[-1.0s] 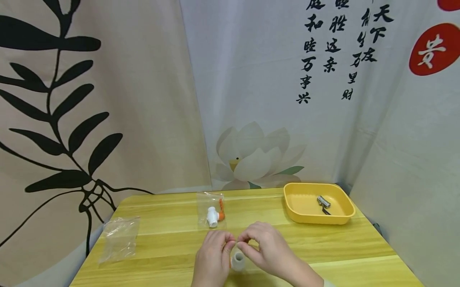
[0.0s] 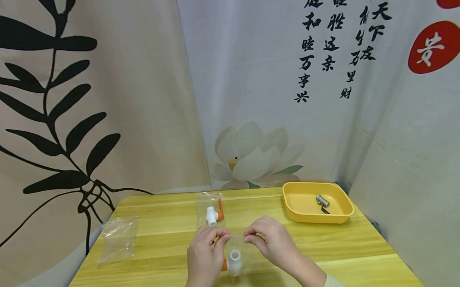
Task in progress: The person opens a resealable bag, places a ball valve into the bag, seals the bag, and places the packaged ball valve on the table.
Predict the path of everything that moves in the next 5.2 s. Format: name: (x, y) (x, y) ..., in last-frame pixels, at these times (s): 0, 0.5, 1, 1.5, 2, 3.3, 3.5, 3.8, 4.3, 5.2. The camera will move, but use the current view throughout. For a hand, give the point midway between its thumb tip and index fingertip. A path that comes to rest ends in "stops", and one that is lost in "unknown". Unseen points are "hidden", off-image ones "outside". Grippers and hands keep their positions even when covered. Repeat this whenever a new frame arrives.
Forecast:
bagged white ball valve with orange handle: (234, 261) (233, 256) (233, 253) (231, 252) (234, 254) (238, 262) (239, 260) stops

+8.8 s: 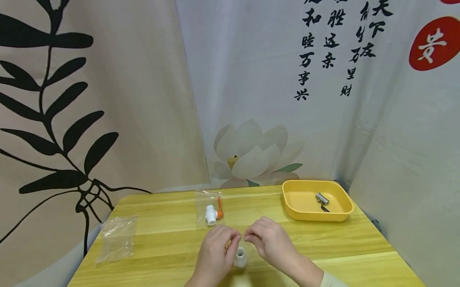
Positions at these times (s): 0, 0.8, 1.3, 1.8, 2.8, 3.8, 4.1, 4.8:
bagged white ball valve with orange handle: (240, 256) (239, 254) (236, 254) (236, 255) (245, 257) (245, 236) (242, 225) (242, 211)
left hand: (235, 237) (232, 235) (231, 234) (231, 235) (237, 238) (235, 205) (233, 198) (228, 191)
right hand: (240, 237) (246, 237) (247, 237) (245, 238) (241, 239) (270, 235) (281, 248) (283, 261)

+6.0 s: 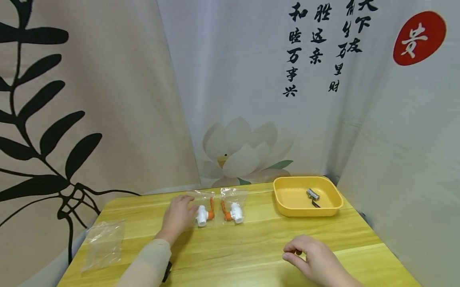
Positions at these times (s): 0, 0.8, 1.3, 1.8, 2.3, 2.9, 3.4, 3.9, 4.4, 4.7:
clear resealable plastic bag: (104, 244) (104, 244) (94, 245) (109, 241) (113, 244) (169, 227) (225, 235) (237, 248) (235, 263) (235, 268)
left hand: (191, 203) (123, 228) (116, 226) (116, 232) (116, 229) (179, 222) (224, 244) (230, 248) (226, 263) (221, 264)
right hand: (279, 256) (287, 238) (285, 241) (281, 247) (278, 249) (269, 244) (240, 241) (237, 240) (243, 253) (249, 255)

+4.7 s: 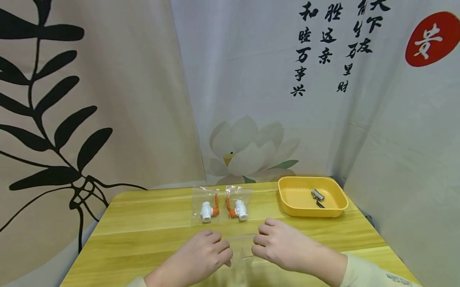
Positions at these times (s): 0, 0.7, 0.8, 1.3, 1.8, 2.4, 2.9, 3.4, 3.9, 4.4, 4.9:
clear resealable plastic bag: (241, 260) (243, 260) (243, 260) (241, 258) (233, 255) (225, 253) (221, 257) stops
metal ball valve with dark handle: (318, 196) (318, 196) (318, 196) (318, 196) (318, 196) (318, 196) (318, 196) (316, 196) (315, 195) (315, 192) (313, 186)
left hand: (225, 258) (226, 261) (226, 261) (228, 261) (225, 266) (217, 256) (215, 262) (214, 263) (215, 264) (214, 264) (212, 262)
right hand: (253, 250) (254, 255) (253, 255) (250, 257) (279, 212) (317, 197) (319, 202) (317, 205) (317, 202) (316, 193) (318, 187)

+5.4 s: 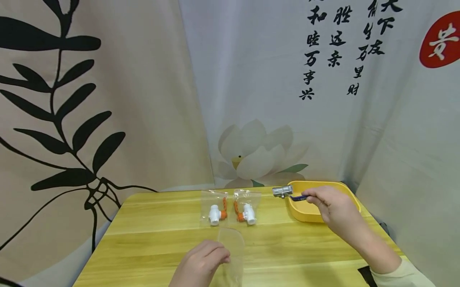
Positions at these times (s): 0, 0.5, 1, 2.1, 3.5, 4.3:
clear resealable plastic bag: (232, 257) (242, 261) (243, 261) (245, 261) (249, 268) (250, 270)
metal ball valve with dark handle: (285, 192) (249, 227) (245, 238) (245, 241) (251, 257) (254, 264)
left hand: (227, 259) (234, 257) (238, 259) (238, 260) (246, 261) (248, 266)
right hand: (300, 197) (265, 229) (257, 240) (256, 244) (251, 258) (253, 262)

